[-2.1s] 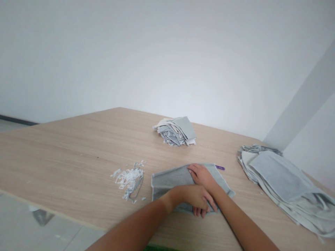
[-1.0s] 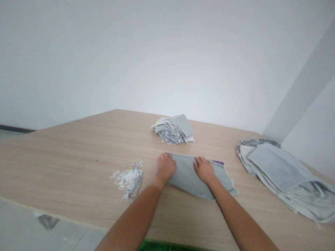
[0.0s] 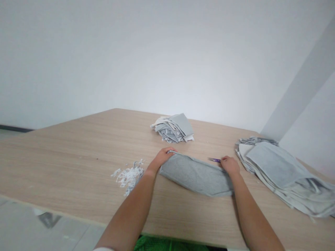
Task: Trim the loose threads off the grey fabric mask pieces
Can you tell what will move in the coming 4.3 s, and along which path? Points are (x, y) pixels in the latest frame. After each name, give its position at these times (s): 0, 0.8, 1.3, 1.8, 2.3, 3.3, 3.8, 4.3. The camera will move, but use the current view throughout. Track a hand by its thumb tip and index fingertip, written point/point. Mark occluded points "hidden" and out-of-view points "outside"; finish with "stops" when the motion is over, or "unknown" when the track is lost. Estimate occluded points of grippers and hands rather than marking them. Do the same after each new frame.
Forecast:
grey fabric mask piece: (196, 176) (196, 176) (195, 176) (197, 177) (198, 177) (205, 178) stops
purple thread snips: (216, 160) (213, 157) (201, 149) (183, 150) (186, 151) (191, 149) (185, 156) (181, 151)
left hand: (174, 154)/(177, 152) (175, 154)/(177, 152) (177, 153)/(178, 151) (177, 148)/(176, 152) (180, 149)/(180, 151) (183, 151)/(185, 155) (181, 150)/(180, 155) (179, 150)/(180, 154)
right hand: (224, 161)/(222, 161) (216, 159)/(217, 161) (205, 150)/(204, 151) (184, 151)/(183, 149) (186, 151)/(184, 153) (184, 150)/(185, 153) (184, 149)/(184, 153) (183, 150)/(182, 155)

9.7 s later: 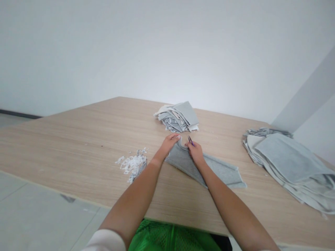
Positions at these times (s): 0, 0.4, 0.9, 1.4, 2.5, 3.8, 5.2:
grey fabric mask piece: (208, 167) (208, 167) (208, 167) (202, 168) (190, 163) (196, 148) (187, 156)
purple thread snips: (191, 142) (191, 142) (193, 143) (199, 140) (225, 153) (227, 163) (223, 154)
left hand: (180, 137)/(181, 138) (174, 139)/(175, 139) (167, 137)/(168, 137) (189, 155)/(189, 154) (196, 150)/(196, 151) (215, 152)/(216, 150) (213, 153)/(212, 151)
right hand: (188, 143)/(187, 147) (187, 144)/(186, 147) (191, 144)/(190, 145) (197, 141)/(194, 146) (218, 158)/(219, 154) (223, 168)/(227, 174) (221, 156)/(219, 152)

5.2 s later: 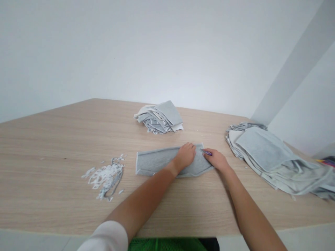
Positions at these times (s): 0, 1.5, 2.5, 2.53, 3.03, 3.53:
grey fabric mask piece: (170, 159) (177, 166) stops
purple thread snips: (207, 152) (208, 148) stops
left hand: (196, 152)/(196, 150) (198, 151)/(198, 153) (200, 150)/(200, 151) (200, 150)/(200, 151) (200, 151)/(203, 150) (200, 149)/(200, 153)
right hand: (204, 155)/(202, 151) (203, 150)/(204, 152) stops

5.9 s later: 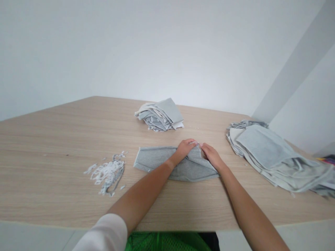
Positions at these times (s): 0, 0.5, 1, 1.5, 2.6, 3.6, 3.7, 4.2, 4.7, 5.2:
grey fabric mask piece: (179, 166) (179, 166) (179, 166) (179, 166) (179, 166) (178, 166) (178, 166) (178, 166) (176, 163) (175, 158)
purple thread snips: (201, 146) (201, 147) (200, 147) (199, 147) (198, 147) (204, 145) (205, 145) (203, 147) (212, 149) (213, 145)
left hand: (197, 143)/(198, 146) (197, 144)/(198, 147) (197, 144)/(198, 148) (197, 145)/(197, 147) (196, 145)/(197, 147) (197, 144)/(197, 147) (196, 144)/(197, 147) (196, 144)/(197, 147) (187, 138)/(187, 137) (182, 133)/(182, 132)

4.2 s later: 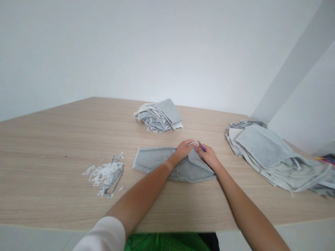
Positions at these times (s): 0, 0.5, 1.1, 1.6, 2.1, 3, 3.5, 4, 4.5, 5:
grey fabric mask piece: (178, 167) (176, 164) (175, 158) (177, 156) (185, 160) (190, 175) (187, 175) stops
purple thread snips: (202, 147) (211, 150) (213, 146) (204, 147) (211, 144) stops
left hand: (196, 144)/(197, 147) (187, 138)/(186, 137) (182, 133)/(181, 132) (178, 129)/(179, 129) (183, 132)/(177, 132) (191, 152)/(191, 154) (186, 149)/(187, 149) (183, 147)/(183, 144) (179, 145)/(179, 143) (176, 144)/(177, 143)
right hand: (197, 149)/(196, 151) (205, 145)/(204, 150) (209, 148)/(210, 154) (199, 147)/(199, 152) (207, 145)/(205, 151) stops

